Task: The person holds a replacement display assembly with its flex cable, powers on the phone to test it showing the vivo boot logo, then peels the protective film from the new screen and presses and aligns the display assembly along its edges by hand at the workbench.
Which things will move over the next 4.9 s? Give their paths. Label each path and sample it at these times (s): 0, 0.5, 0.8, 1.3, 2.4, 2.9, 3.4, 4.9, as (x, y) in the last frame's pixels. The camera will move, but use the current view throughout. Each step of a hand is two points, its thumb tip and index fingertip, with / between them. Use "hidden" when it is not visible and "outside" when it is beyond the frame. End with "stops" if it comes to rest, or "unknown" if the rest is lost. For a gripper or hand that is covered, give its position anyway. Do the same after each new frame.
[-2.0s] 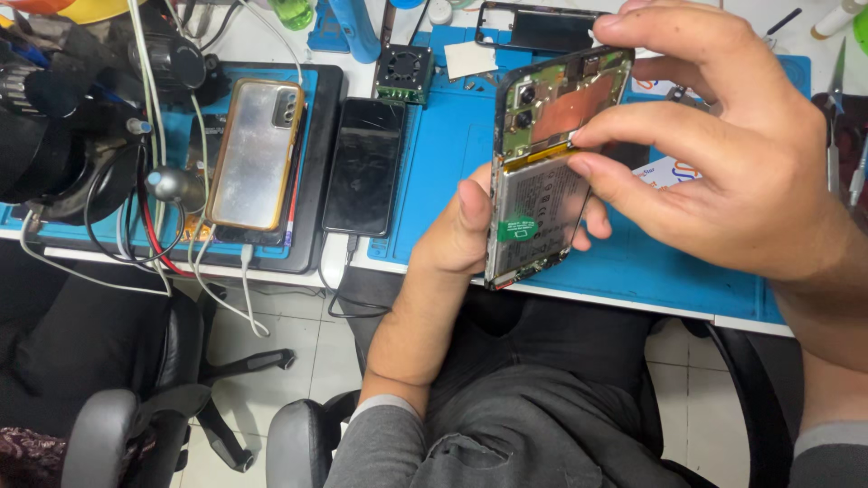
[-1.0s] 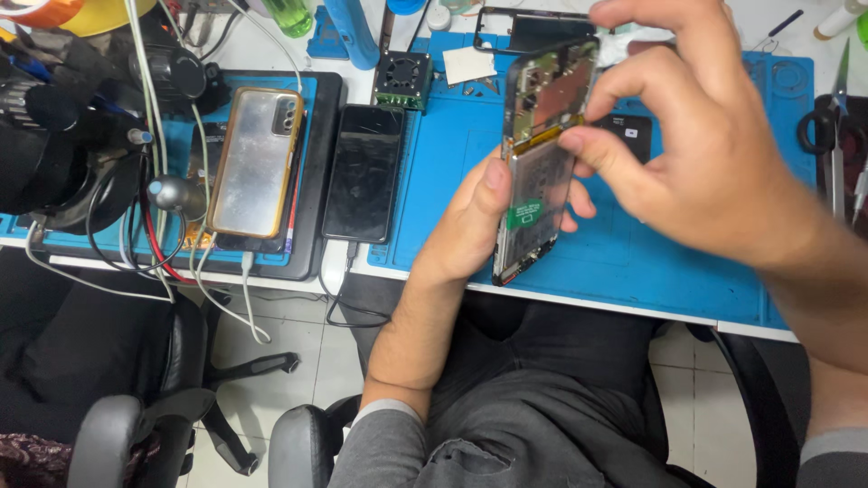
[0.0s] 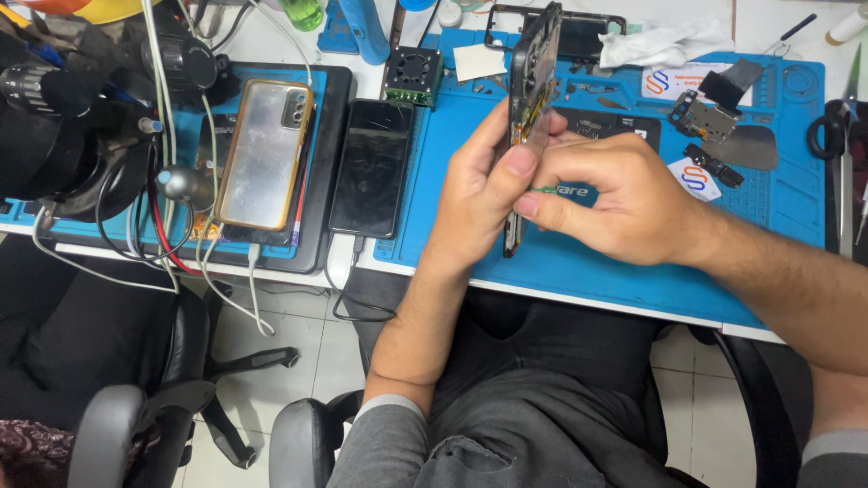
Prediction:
opened phone chassis with circuit board: (530, 125) (416, 118) (368, 137) (490, 147) (545, 149) (480, 132) (411, 128) (458, 87)
silver phone battery with green tab: (532, 163) (673, 101) (517, 138) hidden (456, 148) stops
left hand: (518, 152)/(542, 111) (353, 122)/(464, 65) (298, 173)/(439, 81) (398, 173)/(555, 115) (501, 189)/(568, 133) (414, 147)/(517, 96) (379, 172)/(432, 72) (461, 174)/(436, 75)
right hand: (531, 208)/(534, 202) (713, 52)/(705, 92) (503, 137)/(521, 137) (521, 53)/(524, 34) (567, 141)/(567, 109) (571, 195)/(594, 188) (577, 195)/(607, 115) (540, 214)/(529, 171)

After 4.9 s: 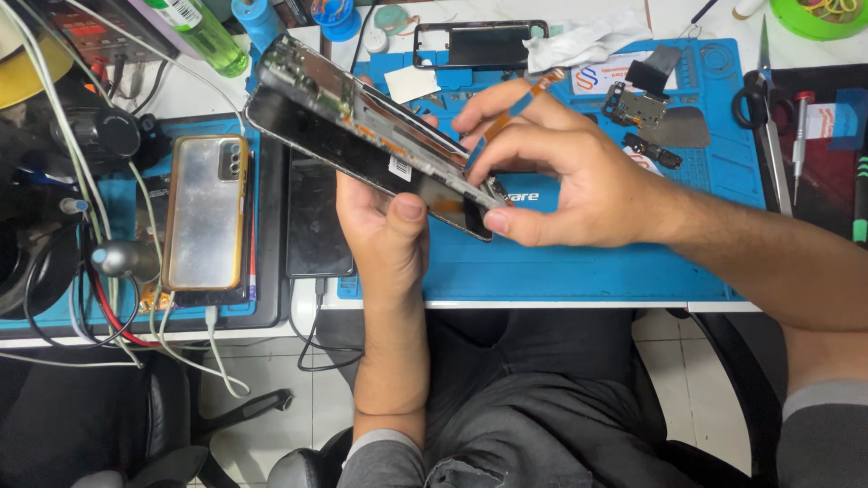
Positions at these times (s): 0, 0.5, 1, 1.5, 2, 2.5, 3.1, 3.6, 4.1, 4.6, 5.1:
opened phone chassis with circuit board: (387, 119) (458, 82) (547, 63) (619, 185) (606, 247) stops
display assembly with orange flex cable: (364, 156) (374, 107) (399, 113) (414, 119) (494, 145) (510, 154) (531, 164) (505, 205) (512, 207) (523, 204) (526, 207)
left hand: (408, 202)/(371, 103) (369, 158)/(354, 97) (373, 136)/(389, 83) (401, 148)/(410, 91) (474, 187)/(489, 128) (486, 205)/(494, 144) (508, 208)/(517, 153) (500, 206)/(501, 160) (513, 208)/(514, 160) (522, 201)/(522, 158) (529, 203)/(528, 165)
right hand: (495, 226)/(478, 185) (539, 133)/(519, 84) (611, 76)/(574, 22) (676, 254)/(670, 197) (616, 265)/(592, 141) (614, 91)/(585, 67) (614, 68)/(590, 66) (565, 131)/(545, 117) (564, 123)/(550, 111) (573, 116)/(555, 110) (585, 116)/(562, 109)

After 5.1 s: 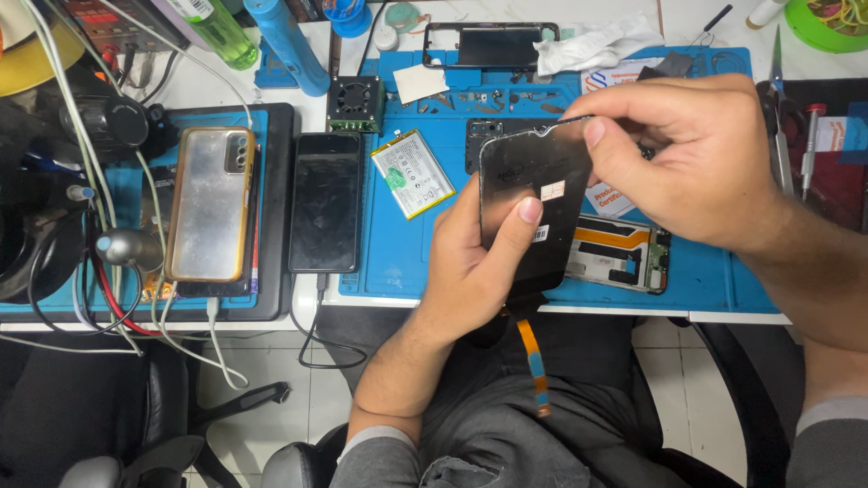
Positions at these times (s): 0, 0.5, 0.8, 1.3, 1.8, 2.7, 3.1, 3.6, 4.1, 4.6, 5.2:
display assembly with orange flex cable: (530, 210) (531, 207) (529, 202) (520, 195) (525, 194) (529, 200) (510, 220) (525, 209) (515, 216) (530, 218) (531, 217)
left hand: (533, 206)/(534, 168) (529, 204)/(530, 166) (528, 199)/(532, 163) (521, 188)/(524, 146) (523, 191)/(526, 150) (525, 198)/(527, 160) (501, 223)/(507, 185) (521, 218)/(519, 171) (506, 218)/(510, 173) (528, 225)/(523, 185) (529, 222)/(524, 185)
right hand: (594, 121)/(571, 113) (602, 123)/(573, 114) (596, 117)/(572, 106) (579, 112)/(562, 98) (582, 114)/(561, 100) (605, 116)/(579, 100) (651, 118)/(655, 49) (601, 134)/(588, 122) (663, 104)/(675, 105) (592, 138)/(575, 117) (604, 138)/(581, 117)

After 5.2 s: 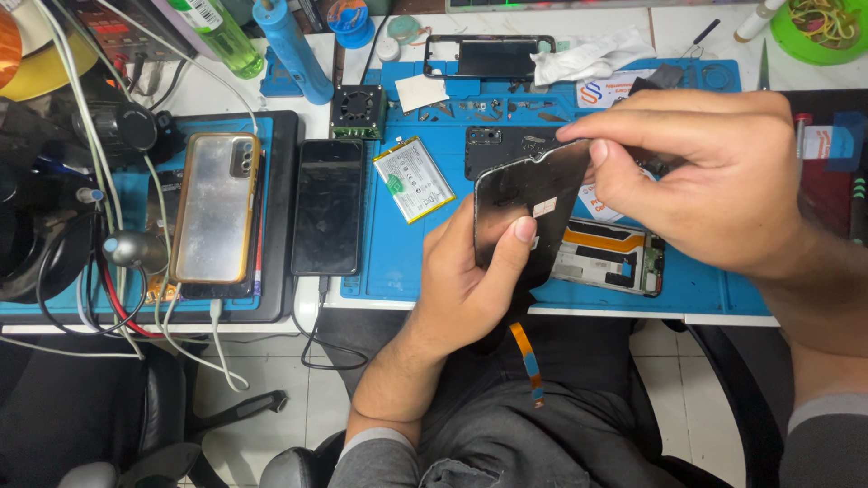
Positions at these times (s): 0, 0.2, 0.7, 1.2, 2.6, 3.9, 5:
right hand: (599, 144)/(577, 124) (596, 143)/(575, 123) (595, 139)/(572, 118) (595, 140)/(573, 119) (588, 139)/(578, 121) (578, 139)/(563, 125) (587, 151)/(603, 118)

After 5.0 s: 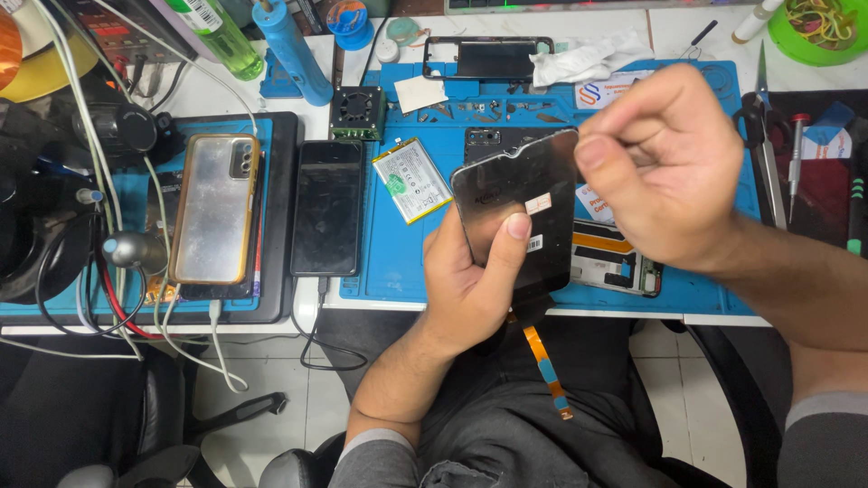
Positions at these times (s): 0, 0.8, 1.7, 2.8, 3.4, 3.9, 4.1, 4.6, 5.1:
display assembly with orange flex cable: (519, 218) (514, 221) (513, 222) (534, 224) (557, 245) (436, 222) (448, 236) (517, 251) (560, 256)
green and black handled brush tool: (856, 203) (856, 203) (856, 203) (856, 203) (856, 203) (856, 203) (856, 203) (859, 179) (764, 227)
left hand: (518, 223)/(518, 202) (517, 226)/(517, 201) (515, 224)/(514, 199) (531, 227)/(536, 187) (554, 248)/(562, 201) (438, 221)/(416, 150) (446, 235)/(422, 149) (515, 247)/(520, 169) (559, 249)/(574, 186)
right hand: (586, 151)/(602, 119) (577, 160)/(580, 124) (576, 161)/(591, 121) (606, 138)/(605, 128) (617, 158)/(617, 135) (836, 141)/(859, 128) outside (842, 222)/(866, 215) (785, 244)/(759, 232)

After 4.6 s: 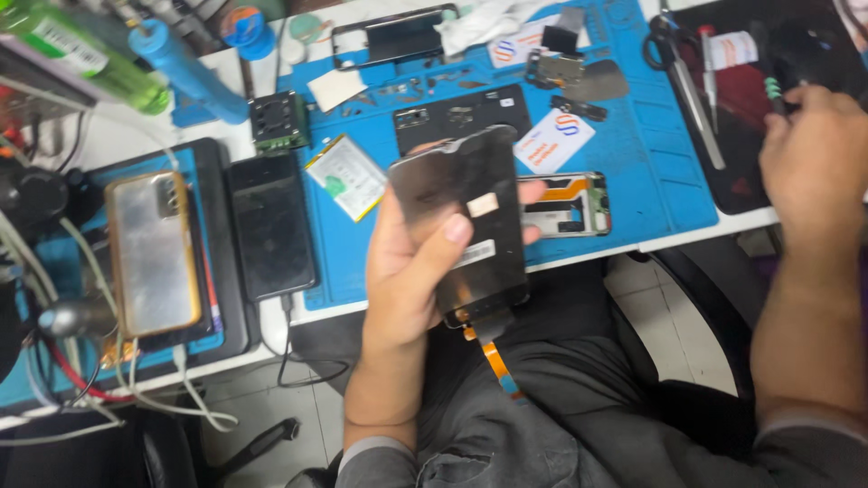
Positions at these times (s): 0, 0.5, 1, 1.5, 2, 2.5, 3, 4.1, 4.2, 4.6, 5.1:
display assembly with orange flex cable: (464, 224) (508, 219) (484, 207) (480, 216) (480, 208) (481, 214) (469, 219) (513, 221) (519, 220) stops
green and black handled brush tool: (770, 79) (670, 144) (661, 111) (655, 78) (623, 124) (637, 93) (650, 110) hidden hidden hidden hidden
left hand: (459, 220)/(448, 142) (504, 212)/(505, 147) (489, 215)/(478, 156) (481, 221)/(469, 161) (476, 208)/(474, 144) (471, 202)/(474, 147) (461, 202)/(459, 138) (510, 218)/(507, 165) (517, 217)/(511, 168) (519, 218)/(511, 174) (516, 222)/(504, 173)
right hand: (771, 123)/(790, 112) (716, 156)/(689, 150) (672, 147)/(641, 141) (659, 145)/(625, 140) (645, 159)/(609, 152) (641, 156)/(610, 150) (664, 145)/(625, 136) (577, 156)/(549, 139) (577, 149)/(558, 139) (570, 123)/(559, 137) (567, 120)/(553, 135)

